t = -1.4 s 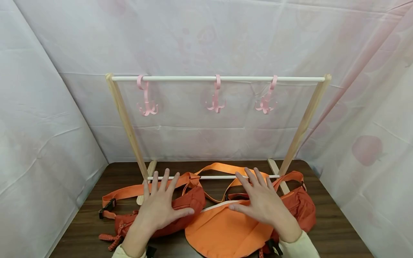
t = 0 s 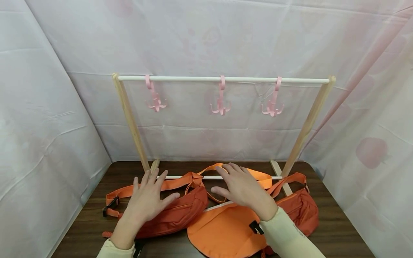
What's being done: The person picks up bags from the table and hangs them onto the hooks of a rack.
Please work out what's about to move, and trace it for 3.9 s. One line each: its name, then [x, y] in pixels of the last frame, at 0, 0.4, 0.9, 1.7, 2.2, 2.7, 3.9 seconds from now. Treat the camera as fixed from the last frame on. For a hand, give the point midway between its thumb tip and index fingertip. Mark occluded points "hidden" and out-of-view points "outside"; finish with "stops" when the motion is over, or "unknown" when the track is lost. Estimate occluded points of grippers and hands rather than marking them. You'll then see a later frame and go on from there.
left hand: [171, 183] [162, 181] [151, 182] [143, 187] [141, 189] unknown
right hand: [213, 179] [204, 176] [195, 175] [184, 173] [182, 178] [181, 184] [184, 172]

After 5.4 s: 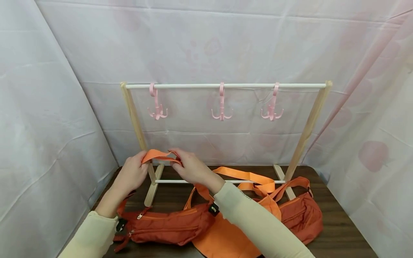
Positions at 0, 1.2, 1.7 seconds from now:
rust-red waist bag with orange strap: [166, 226] [164, 209] [165, 200]
left hand: [146, 161] [132, 159] [138, 150]
right hand: [167, 157] [174, 155] [178, 144]

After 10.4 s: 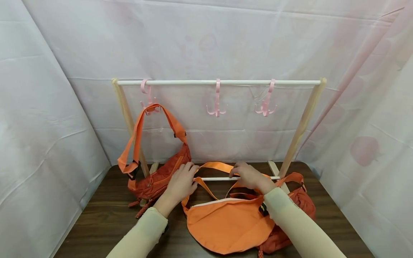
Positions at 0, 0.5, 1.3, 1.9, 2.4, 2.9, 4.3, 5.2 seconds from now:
bright orange waist bag with white zipper: [230, 225] [230, 225] [230, 225] [230, 224] [230, 224] [230, 224] [215, 221] [209, 211]
left hand: [197, 177] [197, 177] [195, 176] [196, 167] [198, 165] [193, 162] [171, 157] [168, 147]
right hand: [233, 181] [231, 190] [238, 172] [238, 171] [229, 170] [230, 171] [236, 155] [232, 142]

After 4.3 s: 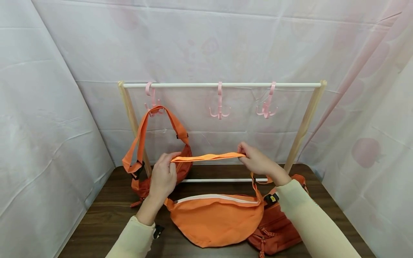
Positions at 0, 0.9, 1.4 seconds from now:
bright orange waist bag with white zipper: [217, 220] [211, 208] [210, 193]
left hand: [174, 157] [171, 148] [174, 142]
right hand: [238, 156] [233, 143] [238, 124]

